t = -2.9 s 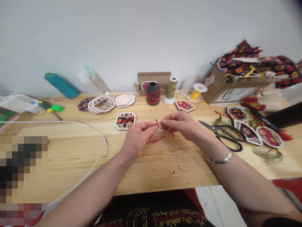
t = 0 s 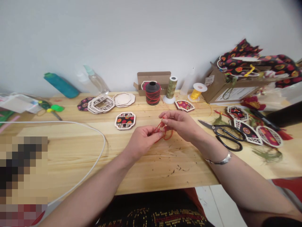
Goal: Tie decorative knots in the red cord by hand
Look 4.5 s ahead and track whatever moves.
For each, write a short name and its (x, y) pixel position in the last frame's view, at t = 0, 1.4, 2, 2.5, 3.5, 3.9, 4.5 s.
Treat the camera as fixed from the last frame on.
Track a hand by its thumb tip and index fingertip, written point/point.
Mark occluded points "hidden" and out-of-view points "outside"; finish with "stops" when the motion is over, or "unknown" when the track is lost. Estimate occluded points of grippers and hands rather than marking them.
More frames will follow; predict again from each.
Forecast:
red cord: (163, 127) (166, 123) (168, 122) (168, 128) (162, 131) (169, 119) (176, 135)
left hand: (165, 133)/(166, 136) (164, 135)/(163, 138) (160, 128)/(162, 130) (167, 139)/(169, 143) (160, 127)/(165, 122) (161, 128)/(162, 135) (155, 126)/(157, 113)
right hand: (161, 121)/(162, 120) (169, 111)/(174, 115) (171, 109)/(173, 115) (168, 112)/(170, 118) (163, 120)/(164, 123) (175, 106)/(179, 110) (172, 124)/(174, 126)

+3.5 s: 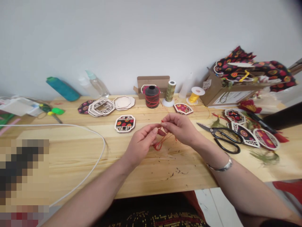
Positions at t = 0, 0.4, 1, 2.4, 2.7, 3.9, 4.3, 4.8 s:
red cord: (161, 134) (168, 123) (175, 138) (164, 135) (162, 132) (155, 130) (153, 137) (158, 132)
left hand: (159, 130)/(164, 126) (160, 131)/(161, 138) (154, 129)/(157, 117) (162, 132)/(163, 135) (159, 130)/(161, 130) (156, 126)/(157, 127) (158, 129)/(159, 130) (159, 129)/(161, 130)
right hand: (162, 123)/(163, 126) (174, 110)/(178, 114) (170, 128)/(173, 129) (160, 130)/(162, 131) (163, 127)/(160, 130) (159, 123)/(159, 122) (155, 126)/(157, 127) (159, 125)/(160, 128)

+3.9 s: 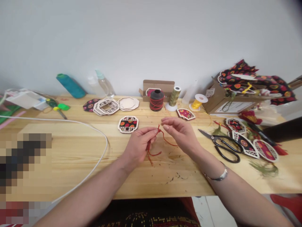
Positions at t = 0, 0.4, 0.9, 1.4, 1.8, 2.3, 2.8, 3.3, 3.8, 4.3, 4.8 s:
red cord: (159, 132) (156, 140) (161, 135) (159, 134) (159, 136) (161, 133) (164, 133) (164, 134) (164, 138) (165, 142) (165, 143)
left hand: (160, 129)/(160, 130) (161, 132)/(163, 133) (163, 132)/(164, 134) (161, 131)/(163, 131) (162, 132)/(163, 136) (163, 132)/(163, 134) (166, 140)/(167, 141) (165, 138)/(165, 140) (163, 134)/(165, 125) (162, 133)/(164, 135) (164, 135)/(166, 134)
right hand: (163, 126)/(163, 125) (159, 129)/(161, 130) (163, 128)/(164, 131) (162, 125)/(159, 131) (160, 130)/(163, 132) (165, 126)/(165, 130) (165, 126)/(167, 129) (165, 125)/(168, 128) (163, 129)/(163, 133) (162, 131)/(163, 132) (161, 133)/(164, 134)

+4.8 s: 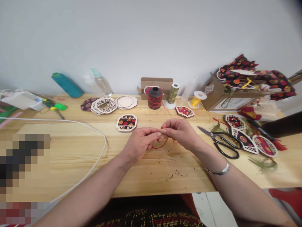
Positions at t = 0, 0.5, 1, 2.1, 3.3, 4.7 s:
red cord: (164, 141) (159, 131) (156, 129) (159, 142) (161, 144) (161, 135)
left hand: (162, 133)/(165, 132) (158, 127)/(160, 130) (156, 126)/(158, 130) (161, 131)/(163, 132) (161, 131)/(162, 133) (151, 128)/(153, 121)
right hand: (159, 131)/(162, 132) (164, 126)/(164, 132) (158, 143)/(157, 146) (159, 127)/(161, 129) (159, 129)/(163, 130) (163, 124)/(167, 127)

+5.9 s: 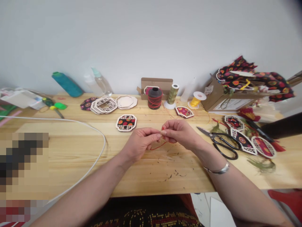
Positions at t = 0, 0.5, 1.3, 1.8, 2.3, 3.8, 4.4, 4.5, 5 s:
red cord: (162, 143) (157, 130) (149, 140) (152, 143) (154, 141) (157, 133) (164, 133) stops
left hand: (163, 135)/(165, 135) (157, 127)/(157, 127) (156, 126)/(155, 128) (158, 129)/(160, 130) (161, 131)/(163, 132) (159, 129)/(160, 129) (165, 141)/(166, 144) (164, 140)/(165, 143) (151, 126)/(151, 124)
right hand: (160, 132)/(164, 133) (163, 127)/(164, 133) (155, 145)/(156, 149) (156, 130)/(157, 128) (160, 126)/(161, 129) (164, 124)/(165, 127) (164, 122)/(166, 126) (164, 122)/(167, 125) (164, 124)/(166, 128)

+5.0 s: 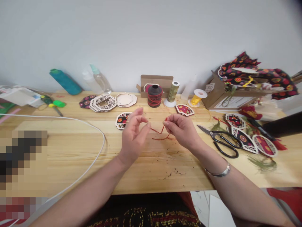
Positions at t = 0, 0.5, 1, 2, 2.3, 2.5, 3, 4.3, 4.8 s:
red cord: (162, 131) (162, 139) (162, 140) (161, 131) (159, 129) (157, 128) (155, 130) (158, 132) (157, 141)
left hand: (151, 124)/(150, 122) (161, 129)/(163, 128) (162, 130)/(163, 129) (159, 128)/(161, 128) (157, 126)/(158, 126) (157, 125)/(158, 127) (158, 126)/(158, 127) (158, 125)/(157, 126) (161, 129)/(163, 128)
right hand: (164, 122)/(166, 126) (161, 126)/(163, 129) (158, 127)/(163, 129) (162, 124)/(161, 131) (162, 128)/(166, 134) (158, 136)/(159, 137) (162, 129)/(160, 133) (162, 121)/(163, 125) (158, 126)/(161, 126)

